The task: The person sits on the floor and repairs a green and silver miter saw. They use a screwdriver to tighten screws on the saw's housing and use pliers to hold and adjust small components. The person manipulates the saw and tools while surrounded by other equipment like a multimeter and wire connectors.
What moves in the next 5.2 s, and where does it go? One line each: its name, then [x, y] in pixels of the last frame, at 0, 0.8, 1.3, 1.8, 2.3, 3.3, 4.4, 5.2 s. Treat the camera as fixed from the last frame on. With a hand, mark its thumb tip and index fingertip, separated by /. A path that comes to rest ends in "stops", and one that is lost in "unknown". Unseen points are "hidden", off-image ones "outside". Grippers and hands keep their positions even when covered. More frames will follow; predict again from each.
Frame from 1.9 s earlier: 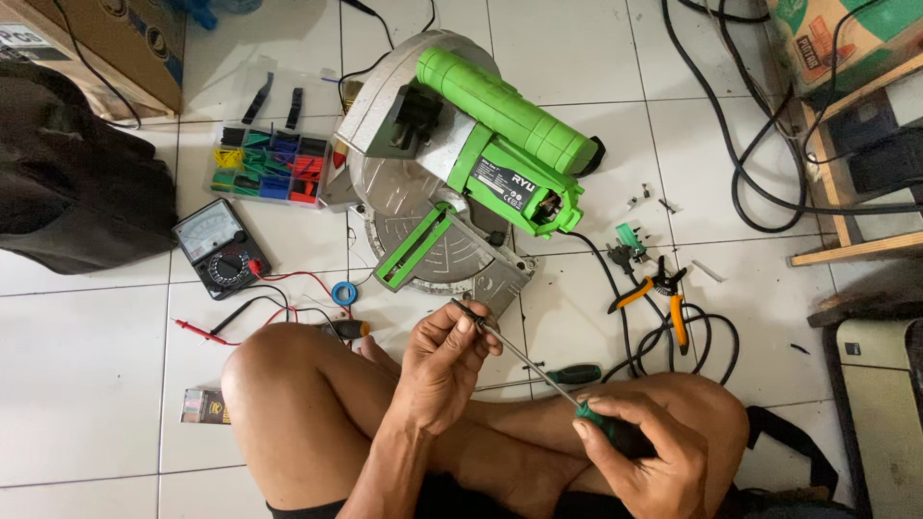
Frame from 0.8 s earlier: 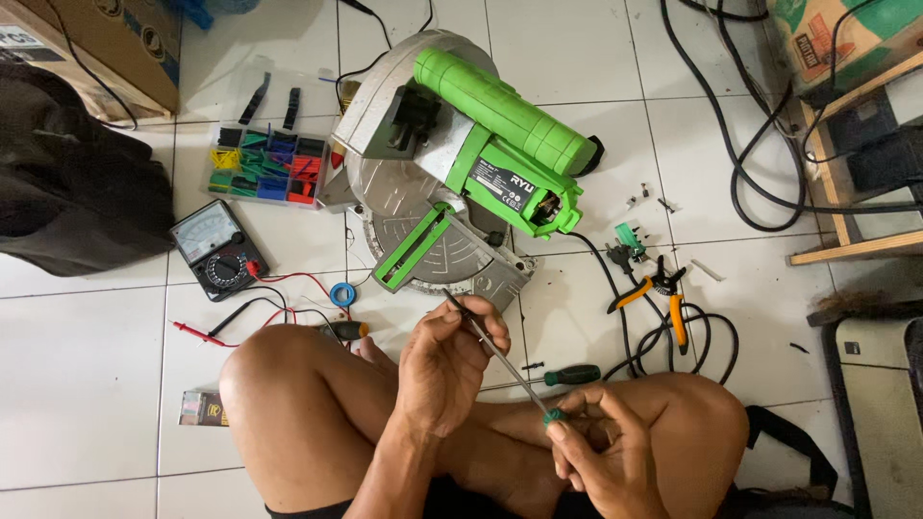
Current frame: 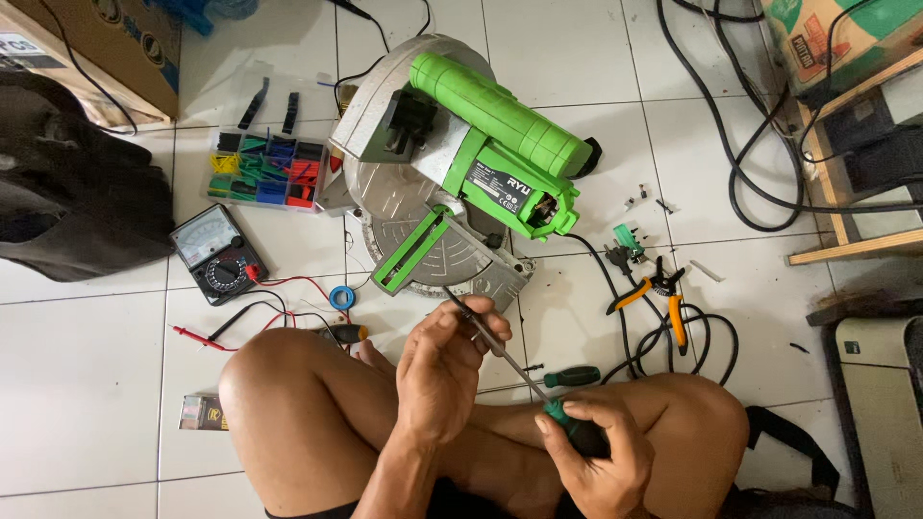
long screwdriver with green and black handle: [547, 399] [554, 398] [557, 399] [636, 327] [645, 263] [619, 229] [594, 217] [597, 215]
green and silver miter saw: [451, 173] [451, 173] [451, 173] [451, 173] [451, 173] [451, 173] [443, 174] [433, 174]
black screw: [457, 303] [467, 306] [472, 303] [529, 213] hidden hidden hidden hidden
left hand: [451, 316]/[482, 311] [473, 327]/[476, 313] [484, 322]/[479, 321] [528, 220]/[536, 240] [510, 202]/[497, 196] [464, 240]/[447, 219] [458, 192]/[472, 187] [448, 197]/[462, 200]
right hand: [543, 416]/[573, 409] [548, 415]/[579, 408] [552, 416]/[580, 409] [625, 349]/[666, 341] [639, 280]/[672, 271] [616, 244]/[642, 235] [613, 229]/[621, 227] [613, 216]/[621, 230]

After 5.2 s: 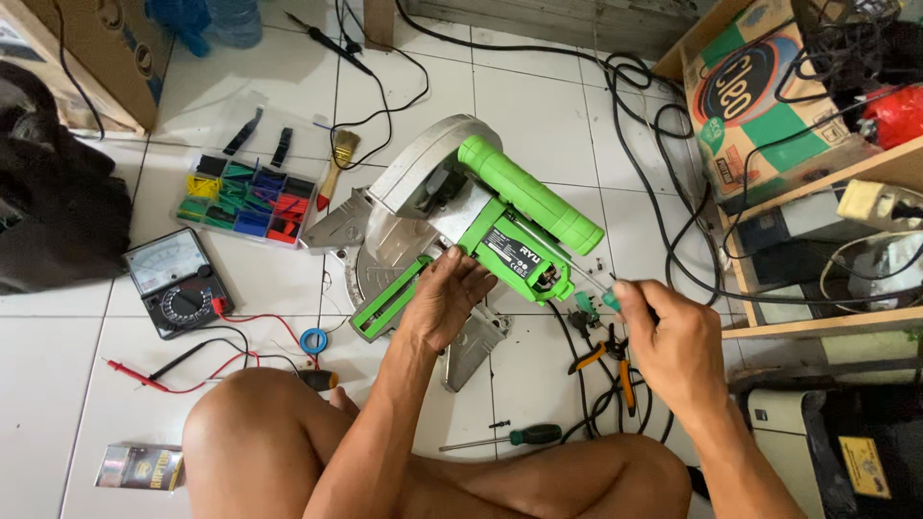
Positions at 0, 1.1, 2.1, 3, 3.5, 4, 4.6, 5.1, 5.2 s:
left hand: [456, 254]/[466, 258] [655, 297]/[621, 307] [666, 303]/[616, 316] [664, 309]/[633, 325] [655, 307]/[611, 325] [658, 294]/[614, 311] [651, 309]/[650, 287] [634, 310]/[645, 292] [634, 309]/[633, 308]
right hand: [619, 293]/[621, 304] [692, 344]/[697, 325] [664, 356]/[693, 328] [658, 345]/[695, 321] [658, 347]/[701, 317] [659, 357]/[698, 331] [683, 329]/[665, 339] [695, 324]/[673, 316] [704, 327]/[668, 318]

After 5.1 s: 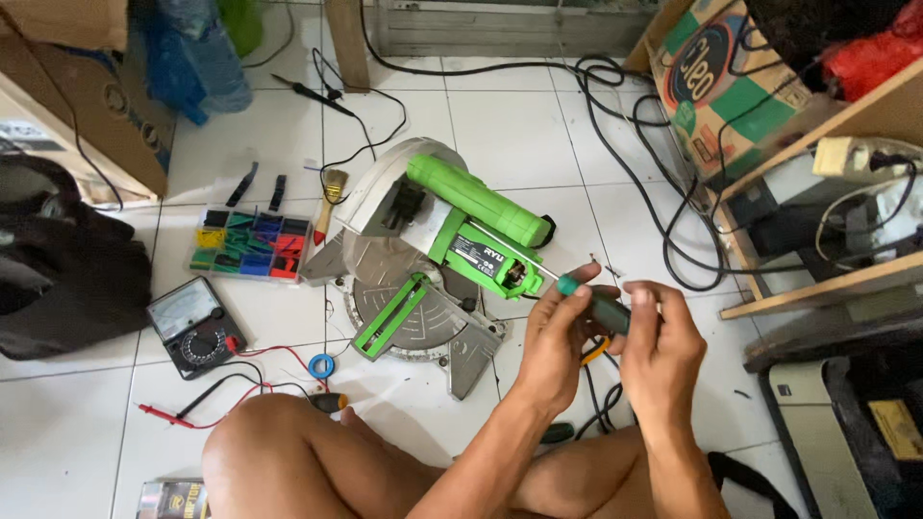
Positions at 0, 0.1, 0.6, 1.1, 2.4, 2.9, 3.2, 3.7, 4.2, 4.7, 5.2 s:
long screwdriver with green and black handle: [557, 278] [557, 276] [558, 276] [560, 275] [611, 284] [645, 268] [619, 273] [552, 388] [597, 369] [575, 402] [574, 412]
black screw: hidden hidden hidden hidden [639, 266] [639, 266] [598, 286] [526, 321] [446, 360] [446, 368] [442, 369]
left hand: [587, 289]/[600, 271] [587, 288]/[591, 288] [591, 281]/[592, 301] [592, 299]/[598, 314] [541, 428]/[532, 441] [567, 428]/[562, 423] [565, 427]/[560, 423] [533, 377]/[538, 385] [450, 364]/[462, 352] [454, 376]/[458, 358] [446, 374]/[453, 361]
right hand: [644, 294]/[628, 290] [651, 295]/[623, 292] [643, 297]/[627, 277] [648, 293]/[614, 293] [638, 306]/[647, 308] [640, 276]/[649, 271] [620, 285]/[627, 279] [551, 370]/[546, 363] [640, 396]/[660, 374] [621, 427]/[634, 403] [621, 437]/[628, 412]

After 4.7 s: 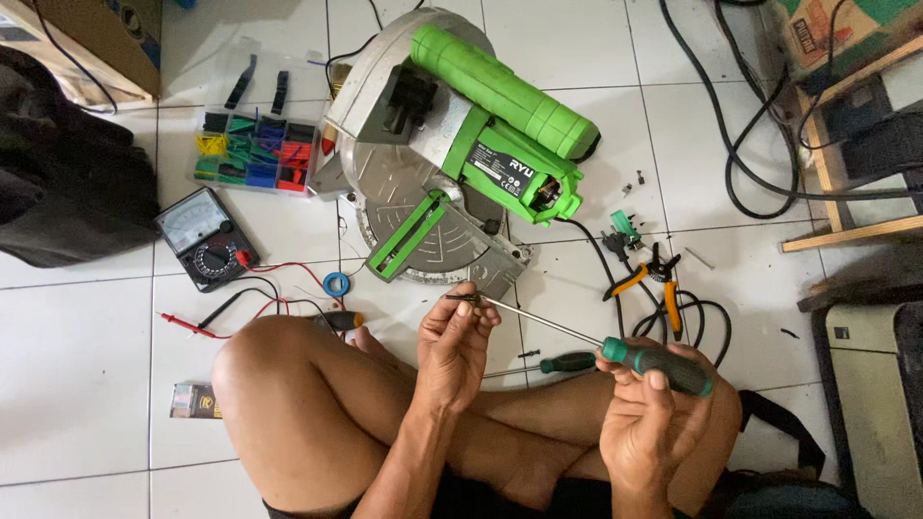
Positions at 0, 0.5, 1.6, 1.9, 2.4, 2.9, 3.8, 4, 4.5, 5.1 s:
long screwdriver with green and black handle: [601, 345] [601, 356] [520, 373] [471, 389] [450, 397] [476, 383] [504, 372] [502, 363] [540, 339] [537, 315]
black screw: [461, 297] [458, 298] [409, 288] [391, 283] [386, 292] [410, 275] [441, 297] [442, 296] hidden hidden
left hand: [467, 309]/[473, 289] [458, 306]/[467, 292] [410, 293]/[422, 286] [390, 284]/[410, 283] [383, 283]/[401, 295] [411, 286]/[431, 263] [435, 299]/[439, 271] [438, 297]/[443, 273] [475, 310]/[479, 302] [500, 342]/[497, 342]
right hand: [653, 376]/[672, 349] [653, 387]/[664, 359] [549, 412]/[578, 396] [486, 420]/[504, 396] [467, 429]/[477, 406] [498, 409]/[492, 392] [504, 410]/[522, 386] [503, 399]/[518, 377] [545, 351]/[530, 326] [539, 321]/[528, 304]

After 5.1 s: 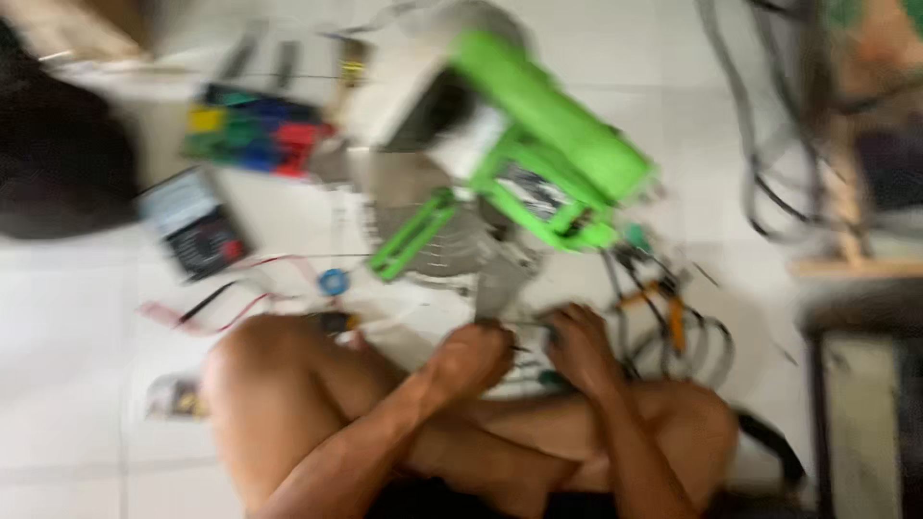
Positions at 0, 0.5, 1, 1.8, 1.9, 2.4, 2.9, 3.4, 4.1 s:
orange-handled pliers: [660, 300] [667, 297] [718, 320] [515, 365] stops
left hand: [508, 359]/[505, 358] [520, 304]/[528, 292] [499, 289]/[516, 280] [506, 318]/[506, 306] [504, 317]/[504, 305] [502, 319]/[501, 308] [502, 318]/[500, 307] [501, 319]/[497, 310] [507, 328]/[495, 308]
right hand: [549, 339]/[539, 320] [642, 286]/[698, 293] [682, 335]/[741, 316] [508, 417]/[491, 362] [509, 416]/[494, 365] [511, 412]/[508, 356] [512, 408]/[498, 370] [512, 408]/[501, 361] [510, 402]/[499, 373]

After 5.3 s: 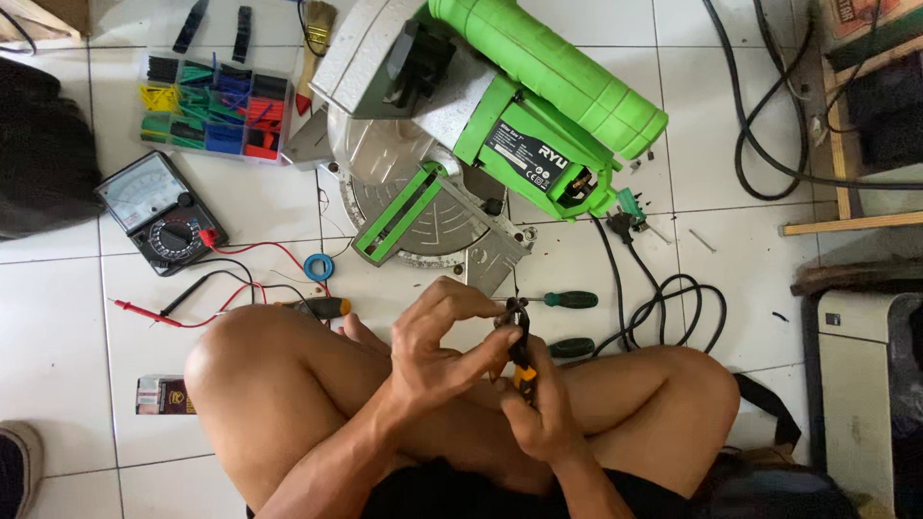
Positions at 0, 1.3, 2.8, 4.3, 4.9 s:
orange-handled pliers: [521, 358] [517, 353] [527, 351] [508, 322] [474, 313]
black screw: [508, 308] [512, 311] [500, 313] [502, 270] [488, 258]
left hand: [516, 329]/[499, 308] [505, 321]/[508, 308] [497, 324]/[506, 294] [539, 350]/[536, 310] [477, 343]/[495, 315]
right hand: [505, 381]/[502, 346] [506, 378]/[509, 327] [529, 353]/[554, 312] [473, 390]/[557, 309] [567, 311]/[564, 295]

